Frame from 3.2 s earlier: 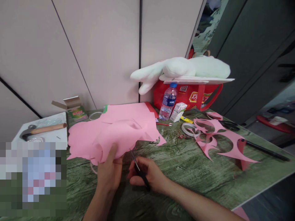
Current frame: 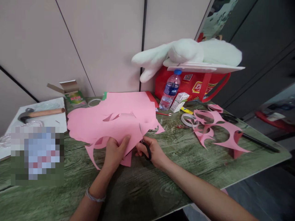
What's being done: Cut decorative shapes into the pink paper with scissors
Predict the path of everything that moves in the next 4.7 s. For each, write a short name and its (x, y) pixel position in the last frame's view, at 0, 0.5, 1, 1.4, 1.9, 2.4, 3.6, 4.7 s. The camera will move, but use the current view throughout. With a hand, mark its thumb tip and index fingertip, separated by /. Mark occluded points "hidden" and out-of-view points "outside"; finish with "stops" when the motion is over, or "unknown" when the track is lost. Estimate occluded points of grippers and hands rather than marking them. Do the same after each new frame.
left hand: (130, 136)/(125, 145) (132, 137)/(126, 146) (131, 136)/(126, 144) (131, 136)/(125, 143) (130, 137)/(126, 143) (130, 137)/(125, 142) (131, 138)/(122, 142) (129, 139)/(120, 145)
right hand: (134, 144)/(139, 149) (133, 147)/(138, 145) (132, 148)/(139, 146) (132, 148)/(140, 146) (132, 148)/(140, 146) (132, 149)/(139, 146) (134, 152)/(135, 146) (134, 150)/(136, 144)

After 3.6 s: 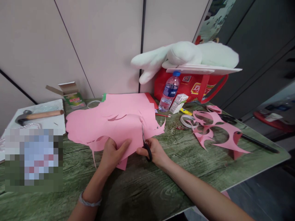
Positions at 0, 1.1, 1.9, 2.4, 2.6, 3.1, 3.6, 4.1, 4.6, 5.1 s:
left hand: (130, 140)/(122, 144) (129, 140)/(119, 147) (128, 139)/(123, 139) (127, 140)/(122, 138) (127, 139)/(121, 139) (125, 138)/(118, 140) (123, 139)/(115, 143) (128, 141)/(122, 143) (127, 141)/(119, 144) (126, 142)/(119, 144)
right hand: (134, 155)/(135, 148) (134, 153)/(135, 146) (133, 152)/(140, 149) (134, 151)/(139, 152) (134, 151)/(140, 153) (134, 151)/(139, 151) (135, 150)/(137, 151) stops

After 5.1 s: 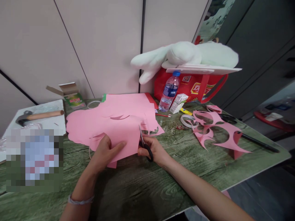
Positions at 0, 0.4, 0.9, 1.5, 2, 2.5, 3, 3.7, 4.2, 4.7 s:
pink paper sheet with cutouts: (121, 135) (121, 135) (120, 135) (118, 134) (125, 130) (125, 129) (119, 133) stops
left hand: (127, 142)/(119, 144) (125, 141)/(119, 142) (124, 142)/(113, 145) (122, 140)/(112, 142) (127, 149)/(129, 143) (126, 134)/(122, 127) (129, 138)/(124, 134) (127, 138)/(123, 131) (128, 138)/(122, 130) (126, 137)/(120, 128)
right hand: (134, 155)/(137, 149) (133, 154)/(138, 150) (133, 154)/(138, 151) (133, 153)/(137, 151) (138, 143)/(143, 146) (135, 145)/(140, 147) (136, 146)/(138, 144) (135, 149)/(139, 145) (135, 149)/(138, 145) (135, 147)/(138, 147)

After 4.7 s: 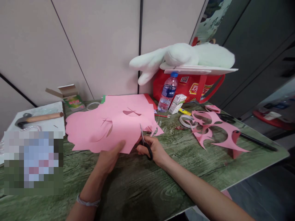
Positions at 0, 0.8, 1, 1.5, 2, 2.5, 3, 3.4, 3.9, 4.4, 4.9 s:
pink paper sheet with cutouts: (117, 134) (117, 133) (117, 133) (117, 132) (117, 130) (119, 130) (121, 130) stops
left hand: (126, 139)/(120, 129) (125, 139)/(119, 129) (124, 138)/(119, 128) (123, 138)/(116, 127) (121, 134)/(118, 130) (131, 140)/(132, 149) (130, 142)/(127, 155) (131, 142)/(128, 155) stops

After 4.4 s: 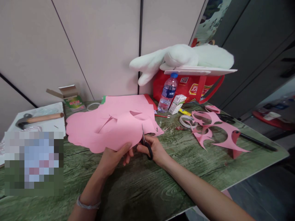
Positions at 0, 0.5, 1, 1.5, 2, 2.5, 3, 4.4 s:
black-handled scissors: (145, 142) (145, 142) (145, 142) (146, 143) (145, 142) (142, 147) stops
left hand: (132, 143)/(132, 154) (131, 143)/(131, 154) (131, 142)/(130, 154) (129, 141)/(127, 153) (127, 138)/(123, 152) (126, 135)/(124, 134) (124, 137)/(125, 136) unknown
right hand: (136, 147)/(140, 147) (136, 146)/(139, 147) (136, 146)/(138, 147) (136, 146)/(136, 146) (136, 146)/(136, 147) (133, 151)/(133, 148) stops

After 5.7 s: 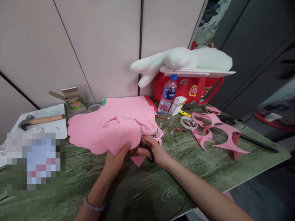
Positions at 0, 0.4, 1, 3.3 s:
black-handled scissors: (145, 145) (145, 146) (145, 145) (142, 151)
right hand: (138, 151)/(135, 146) (136, 157)/(139, 149) (137, 156)/(137, 148) (132, 156)/(136, 155)

